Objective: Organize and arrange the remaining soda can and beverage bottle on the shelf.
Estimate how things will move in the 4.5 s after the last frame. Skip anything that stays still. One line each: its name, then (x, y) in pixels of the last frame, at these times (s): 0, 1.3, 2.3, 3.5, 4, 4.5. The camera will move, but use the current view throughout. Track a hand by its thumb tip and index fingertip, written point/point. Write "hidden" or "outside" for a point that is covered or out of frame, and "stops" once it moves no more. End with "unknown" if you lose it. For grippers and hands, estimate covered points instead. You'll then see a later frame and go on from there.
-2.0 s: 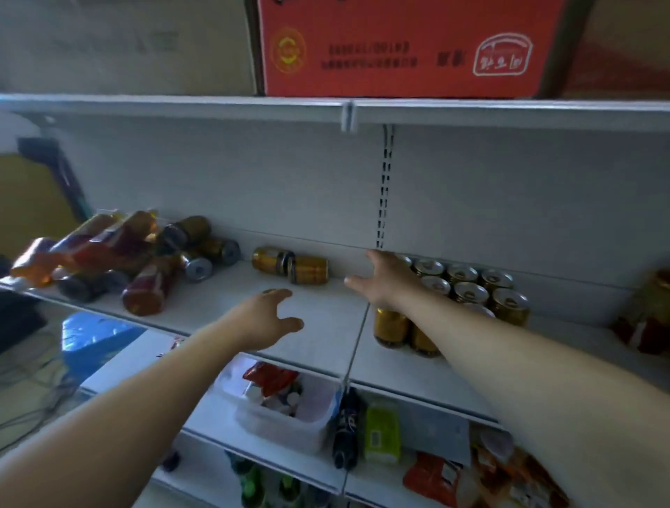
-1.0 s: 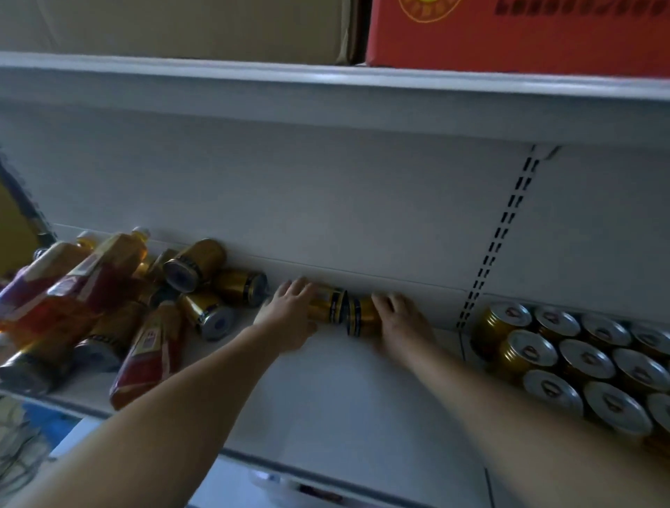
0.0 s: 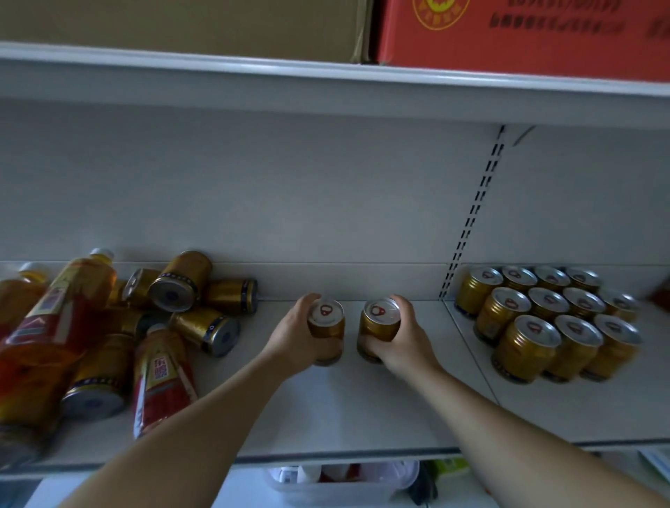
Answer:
gold soda can: (326, 329) (608, 408) (581, 393) (557, 389) stops
gold soda can: (379, 327) outside (662, 355) (656, 349) stops
left hand: (340, 347)/(319, 296) (644, 445)/(604, 382) (615, 413)/(561, 366) (590, 404)/(521, 353) (438, 448)/(379, 381) (161, 477)/(116, 423)
right hand: (360, 337)/(386, 296) (668, 417)/outside (644, 368)/(647, 331) (645, 333)/(638, 287) (468, 348)/(455, 284) (238, 371)/(257, 309)

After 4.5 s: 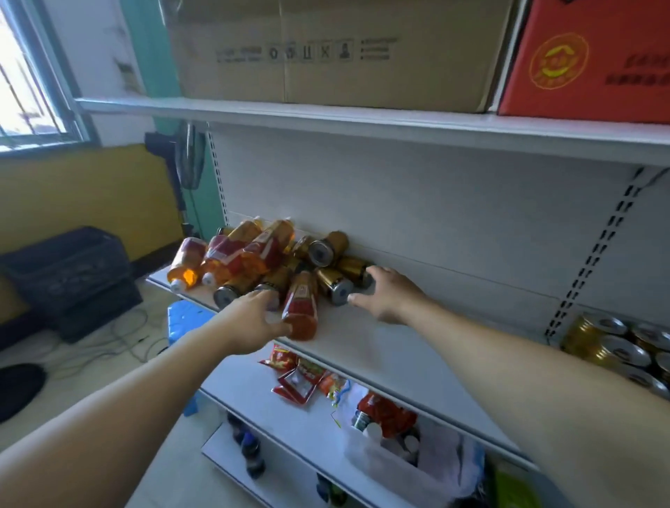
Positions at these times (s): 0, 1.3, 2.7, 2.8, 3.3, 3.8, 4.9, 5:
gold soda can: (328, 248) (327, 240) (426, 346) (436, 347) (472, 367) outside outside outside
iced tea bottle with red and gold label: (266, 246) (282, 235) (377, 306) (383, 307) (407, 328) (554, 402) outside outside
left hand: (294, 325)/(281, 295) (278, 253)/(279, 229) (375, 328)/(368, 283) (384, 333)/(374, 293) (414, 364)/(408, 322) (561, 450)/(549, 382) outside outside
right hand: (346, 296)/(368, 270) (317, 237)/(336, 241) (400, 353)/(437, 333) (409, 354)/(448, 331) (445, 372)/(485, 355) (630, 483)/outside outside outside

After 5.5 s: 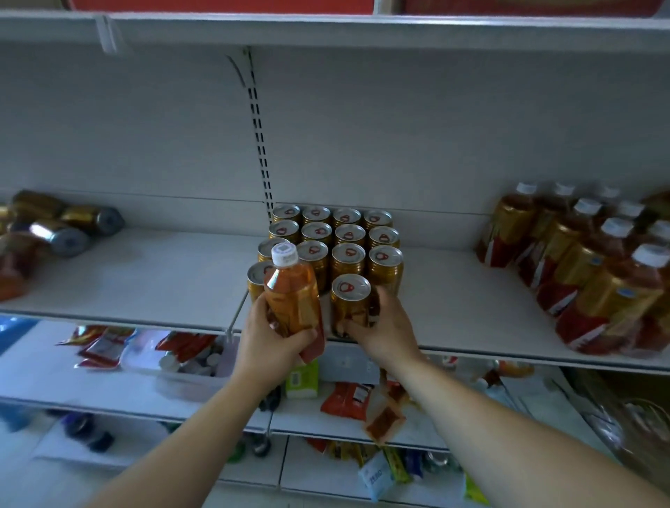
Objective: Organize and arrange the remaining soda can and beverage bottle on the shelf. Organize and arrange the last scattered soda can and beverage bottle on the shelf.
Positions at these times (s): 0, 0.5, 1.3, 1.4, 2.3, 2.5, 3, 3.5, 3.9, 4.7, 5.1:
gold soda can: (351, 304) (309, 295) stops
iced tea bottle with red and gold label: (293, 302) (243, 302) (375, 301) (419, 305) (540, 294) (536, 283) (530, 261) (522, 242) stops
left hand: (316, 334)/(288, 297) (269, 330)/(235, 297) (392, 342)/(363, 292) (436, 343)/(404, 294) (542, 328)/(516, 289) (534, 314)/(509, 272) (527, 289)/(499, 249) (524, 271)/(484, 235) (517, 298)/(489, 274) (327, 406)/(315, 353) (19, 495)/(27, 420)
right hand: (337, 320)/(358, 287) (300, 309)/(323, 278) (427, 338)/(456, 314) (459, 357)/(479, 325) (604, 393)/(592, 364) (599, 414)/(593, 370) (605, 381)/(606, 359) (596, 390)/(602, 360) (595, 392)/(598, 361) (379, 341)/(395, 293) (103, 359)/(152, 299)

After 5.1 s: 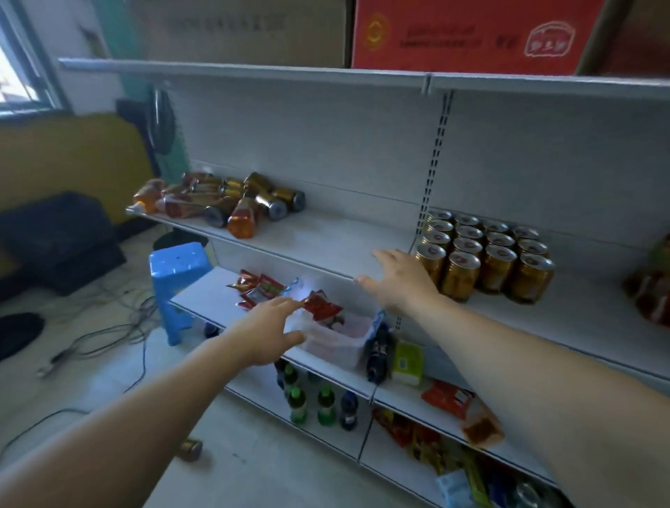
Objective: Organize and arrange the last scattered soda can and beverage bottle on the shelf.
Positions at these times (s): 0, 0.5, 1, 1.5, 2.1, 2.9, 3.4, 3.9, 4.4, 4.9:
gold soda can: (221, 211) (221, 211) (221, 211) (225, 209) (243, 215) (278, 228) (378, 274) (505, 319) (531, 303) (529, 304)
iced tea bottle with red and gold label: (244, 217) (244, 217) (244, 217) (245, 212) (266, 201) (298, 226) (422, 300) (603, 364) (654, 316) outside
left hand: (306, 332)/(303, 296) (221, 258)/(218, 237) (211, 208)/(207, 198) (226, 200)/(221, 202) (243, 226)/(241, 208) (270, 238)/(277, 218) (370, 288)/(384, 252) (509, 339)/(511, 296) (540, 323)/(531, 284) (534, 322)/(526, 273)
right hand: (356, 271)/(375, 246) (256, 226)/(274, 209) (230, 199)/(257, 197) (235, 216)/(261, 219) (255, 218)/(279, 203) (285, 235)/(309, 230) (397, 297)/(440, 303) (562, 355)/(635, 374) (616, 318)/(669, 320) (638, 334)/outside

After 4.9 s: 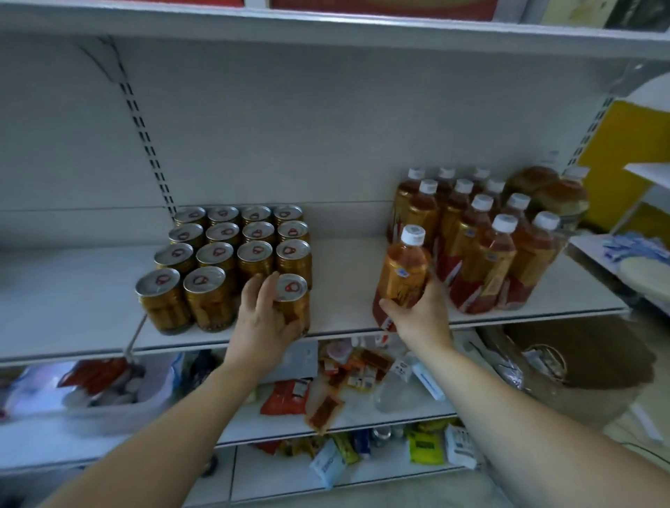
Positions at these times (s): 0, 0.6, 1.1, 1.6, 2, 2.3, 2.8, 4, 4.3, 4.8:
gold soda can: (291, 303) (261, 298) (256, 295) (256, 294) (256, 294) (256, 295) stops
iced tea bottle with red and gold label: (402, 279) (406, 273) (412, 266) (421, 256) (423, 257) (431, 255) (432, 253) (434, 249) (434, 249) (426, 244)
left hand: (297, 324)/(275, 271) (254, 327)/(272, 281) (255, 308)/(247, 276) (255, 306)/(247, 279) (258, 304)/(250, 280) (258, 305)/(249, 281) (259, 311)/(248, 281) (351, 323)/(340, 293) stops
right hand: (381, 300)/(412, 272) (395, 272)/(406, 228) (399, 280)/(419, 222) (417, 270)/(439, 216) (411, 270)/(440, 220) (430, 276)/(452, 227) (436, 276)/(436, 228) (429, 265)/(433, 222) (419, 256)/(431, 216) (419, 256)/(425, 220)

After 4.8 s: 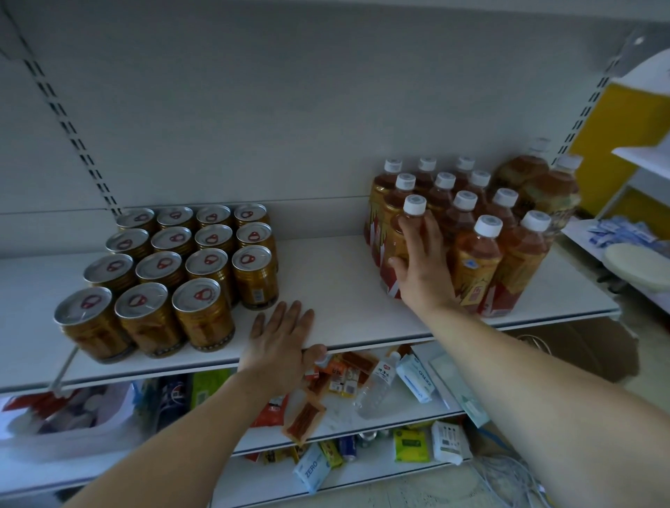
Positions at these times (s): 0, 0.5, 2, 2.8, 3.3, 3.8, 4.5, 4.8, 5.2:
left hand: (322, 343)/(311, 302) (323, 341)/(311, 302) outside outside outside outside outside outside outside
right hand: (396, 261)/(402, 221) (391, 267)/(403, 217) outside outside outside outside outside outside outside

